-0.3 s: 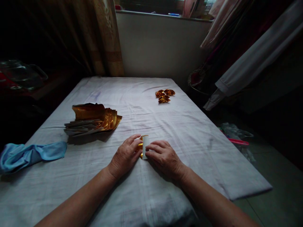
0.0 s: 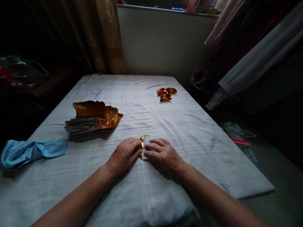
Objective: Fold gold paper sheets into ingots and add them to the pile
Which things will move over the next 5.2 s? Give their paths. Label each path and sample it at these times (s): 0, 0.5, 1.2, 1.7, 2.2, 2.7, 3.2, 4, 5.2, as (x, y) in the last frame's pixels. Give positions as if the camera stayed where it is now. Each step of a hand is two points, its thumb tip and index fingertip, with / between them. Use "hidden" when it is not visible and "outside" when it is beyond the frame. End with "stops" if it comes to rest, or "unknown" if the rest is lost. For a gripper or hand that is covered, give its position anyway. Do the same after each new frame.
folded gold paper ingot: (144, 148) (143, 147) (144, 145) (143, 145) (143, 145) (143, 146) (143, 146) (141, 144) (137, 143)
left hand: (140, 150)/(143, 149) (141, 153)/(143, 151) (143, 153)/(145, 150) (144, 153)/(144, 150) (142, 154)/(144, 150) (141, 156)/(143, 151) (141, 155)/(143, 151) (136, 152)/(139, 150) (130, 148)/(139, 146)
right hand: (147, 157)/(143, 155) (145, 153)/(145, 153) (147, 152)/(146, 154) (147, 151)/(146, 154) (146, 151)/(145, 152) (149, 150)/(145, 152) (148, 151)/(144, 152) (155, 142)/(148, 137) (147, 141)/(142, 140)

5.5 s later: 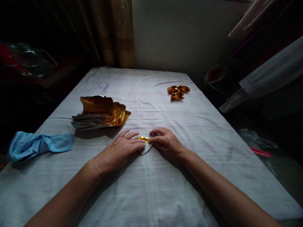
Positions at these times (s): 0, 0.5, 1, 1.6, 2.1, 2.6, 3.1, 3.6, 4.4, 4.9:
left hand: (137, 148)/(146, 149) (135, 148)/(137, 150) (137, 156)/(143, 153) (142, 163)/(147, 152) (141, 162)/(147, 152) (143, 164)/(149, 149) (143, 163)/(150, 151) (142, 163)/(149, 152) stops
right hand: (151, 143)/(148, 142) (151, 149)/(149, 151) (150, 147)/(149, 149) (154, 149)/(151, 152) (150, 147)/(150, 148) (149, 147)/(148, 149) (151, 148)/(151, 150) (150, 148)/(152, 149) (152, 146)/(151, 145) (151, 151)/(147, 147)

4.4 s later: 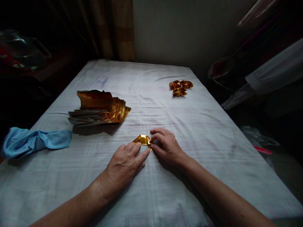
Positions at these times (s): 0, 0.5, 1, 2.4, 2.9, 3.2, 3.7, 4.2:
folded gold paper ingot: (143, 142) (143, 142) (142, 142) (142, 140) (142, 138) stops
left hand: (141, 161)/(149, 151) (142, 160)/(148, 152) (137, 153)/(138, 152) (134, 143)/(134, 144) (134, 138)/(134, 138) (136, 143)/(137, 142) (133, 141)/(137, 139) (130, 142)/(133, 141)
right hand: (152, 144)/(151, 142) (152, 149)/(148, 145) (151, 151)/(148, 149) (149, 143)/(149, 143) (149, 138)/(149, 139) (148, 142)/(146, 139) (145, 150)/(142, 140) (149, 144)/(147, 138)

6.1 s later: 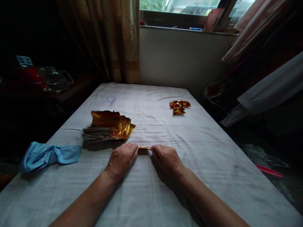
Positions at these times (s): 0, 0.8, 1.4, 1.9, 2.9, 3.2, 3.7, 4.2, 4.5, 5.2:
left hand: (136, 149)/(135, 151) (135, 150)/(136, 151) (136, 146)/(137, 149) (136, 146)/(138, 143) (137, 147)/(137, 154) (136, 147)/(135, 154) (137, 146)/(135, 156) (136, 147)/(135, 156) (136, 147)/(133, 158) (135, 148)/(135, 154)
right hand: (154, 150)/(153, 153) (150, 148)/(148, 151) (149, 147)/(147, 155) (149, 146)/(148, 154) (148, 148)/(149, 156) (149, 148)/(150, 157) (149, 148)/(151, 158) (147, 149)/(149, 156) (143, 153)/(147, 158) (149, 150)/(150, 158)

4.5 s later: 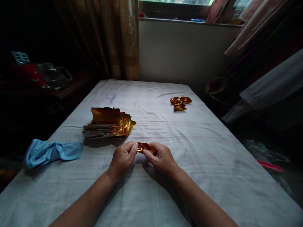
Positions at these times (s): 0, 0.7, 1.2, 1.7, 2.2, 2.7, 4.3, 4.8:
folded gold paper ingot: (145, 148) (143, 147) (144, 146) (144, 144) (149, 138) (147, 139) (196, 107) (187, 103)
left hand: (137, 144)/(134, 155) (136, 145)/(136, 150) (138, 145)/(136, 154) (138, 143)/(138, 149) (137, 144)/(134, 151) (142, 147)/(140, 137) (139, 139)/(140, 140) unknown
right hand: (143, 150)/(148, 155) (150, 146)/(151, 155) (150, 146)/(151, 154) (153, 143)/(154, 151) (157, 139)/(153, 137) (154, 139)/(151, 144) (201, 110)/(200, 110) (192, 104)/(193, 104)

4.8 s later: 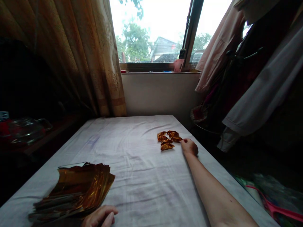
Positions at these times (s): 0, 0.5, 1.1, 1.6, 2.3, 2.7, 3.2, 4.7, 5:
gold foil paper sheet: (76, 180) (76, 180) (76, 180) (76, 180) (75, 179) (82, 182) (121, 223) outside outside
right hand: (182, 139)/(183, 139) (183, 144)/(182, 140) (172, 158)/(171, 155) (113, 170)/(113, 168) (97, 168)/(95, 167) (112, 167)/(111, 166) (142, 197)/(145, 193) outside/(142, 216) outside/(141, 214)

